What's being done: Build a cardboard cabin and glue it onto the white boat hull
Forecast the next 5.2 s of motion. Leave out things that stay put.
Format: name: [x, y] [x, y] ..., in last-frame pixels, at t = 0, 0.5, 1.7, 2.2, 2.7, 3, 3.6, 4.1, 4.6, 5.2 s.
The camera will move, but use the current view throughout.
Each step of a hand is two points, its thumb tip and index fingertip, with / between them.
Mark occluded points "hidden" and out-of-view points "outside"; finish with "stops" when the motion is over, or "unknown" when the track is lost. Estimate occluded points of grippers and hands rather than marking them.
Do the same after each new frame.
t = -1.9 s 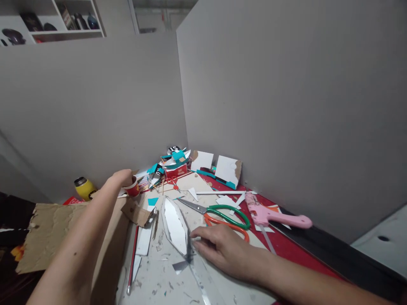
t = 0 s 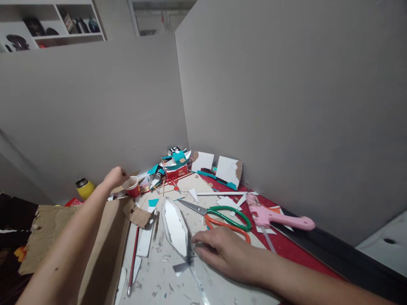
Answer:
white boat hull: [176, 227] [176, 227] [176, 227] [176, 227] [176, 227] [176, 227] [173, 208] [165, 201] stops
thin wooden toothpick: hidden [127, 175] [189, 203] [202, 238] [173, 217] hidden hidden hidden [175, 229] [184, 230]
left hand: [129, 178]/[125, 179] [129, 176]/[122, 180] [182, 195]/[175, 207] [205, 231]/[200, 243] [176, 217]/[174, 234] [186, 274]/[194, 287] [166, 237]/[174, 243] [170, 214]/[167, 222] [181, 213]/[178, 216] [188, 225]/[184, 227]
right hand: [202, 249]/[199, 256] [201, 249]/[200, 256] [203, 215]/[197, 230] [199, 242]/[209, 263] [210, 218]/[202, 229] [209, 221]/[211, 229] [208, 237]/[211, 246] [205, 259]/[208, 266] [197, 273]/[200, 280] [239, 229]/[234, 229]

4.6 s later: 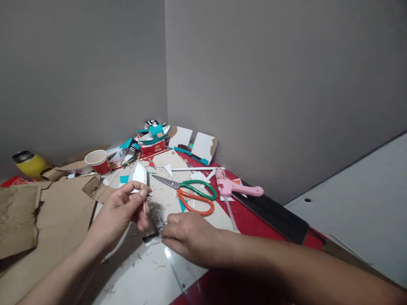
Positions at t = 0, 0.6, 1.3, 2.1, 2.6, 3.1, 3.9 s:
scissors with green and orange handles: [182, 187] [181, 189] [201, 198] [171, 215] [173, 216] [176, 217] [177, 221]
thin wooden toothpick: [145, 206] [155, 206] [139, 192] [130, 188] [130, 190] [134, 197] [141, 203]
left hand: [152, 189]/[150, 192] [159, 200]/[155, 202] [140, 188]/[145, 193] [127, 184]/[132, 190] [134, 188]/[135, 201] [142, 195]/[139, 208] [147, 202]/[145, 213]
right hand: [165, 241]/[168, 246] [206, 199]/[202, 199] [203, 226]/[197, 209] [176, 242]/[173, 224] [172, 244]/[176, 226] [172, 241]/[176, 229] [171, 244]/[176, 231]

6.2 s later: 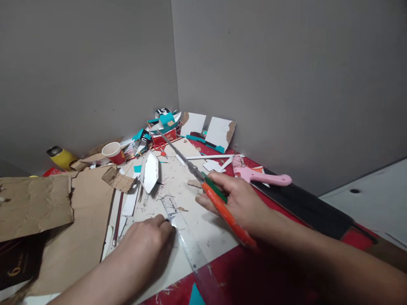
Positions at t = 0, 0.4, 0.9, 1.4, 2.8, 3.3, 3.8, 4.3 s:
scissors with green and orange handles: [208, 184] [206, 185] [197, 194] [190, 209] [187, 213] [190, 218] hidden hidden
thin wooden toothpick: hidden hidden [129, 197] [134, 192] [150, 200] [155, 208] [164, 216] [159, 222]
left hand: [164, 236]/[166, 242] [156, 239]/[168, 239] [132, 192]/[131, 197] [135, 200]/[138, 203] [149, 203]/[152, 205] [157, 206]/[157, 216] [166, 220]/[169, 236] [164, 225]/[165, 229]
right hand: [192, 197]/[209, 197] [193, 197]/[210, 199] [187, 208]/[196, 208] [194, 236]/[189, 218] [187, 247]/[197, 222] [189, 232]/[203, 228] unknown

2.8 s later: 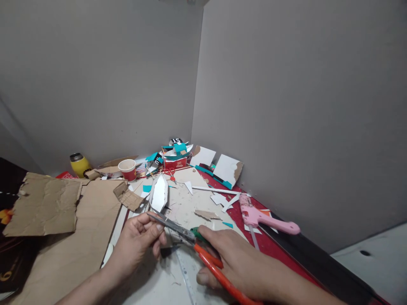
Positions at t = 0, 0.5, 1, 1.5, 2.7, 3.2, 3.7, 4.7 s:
scissors with green and orange handles: [196, 242] [200, 249] hidden hidden [209, 220] [211, 209] [211, 205] [208, 208]
thin wooden toothpick: [165, 219] [168, 229] [173, 240] [167, 247] hidden hidden hidden hidden
large torn brown cardboard piece: [46, 205] [46, 205] [46, 205] [46, 205] [46, 205] [46, 205] [42, 206] [21, 226]
left hand: [166, 222]/[165, 225] [172, 227]/[168, 238] [174, 246]/[176, 264] [171, 252]/[173, 256] [154, 232]/[140, 247] [122, 201]/[110, 213] [85, 186]/[81, 185] [74, 211]/[71, 205]
right hand: [195, 281]/[206, 255] [200, 264]/[213, 264] unknown

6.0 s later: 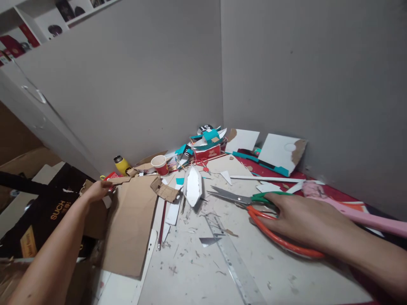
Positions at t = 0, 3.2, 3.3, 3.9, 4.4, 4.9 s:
scissors with green and orange handles: [252, 203] [241, 206] stops
right hand: [255, 212]/[267, 210] [271, 179]/[276, 188] [266, 183]/[272, 194] [258, 190]/[260, 195] [256, 191]/[259, 198] [257, 193]/[260, 202]

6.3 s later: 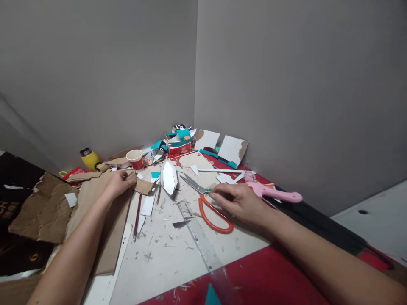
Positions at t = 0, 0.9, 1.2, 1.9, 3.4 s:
left hand: [135, 180]/[129, 180] [141, 175]/[140, 171] [143, 176]/[143, 173] [145, 179]/[144, 173] [145, 184]/[145, 179]
right hand: [211, 194]/[215, 203] [192, 232]/[194, 236] [179, 244]/[182, 242] [233, 205]/[229, 201] [175, 226]/[176, 227]

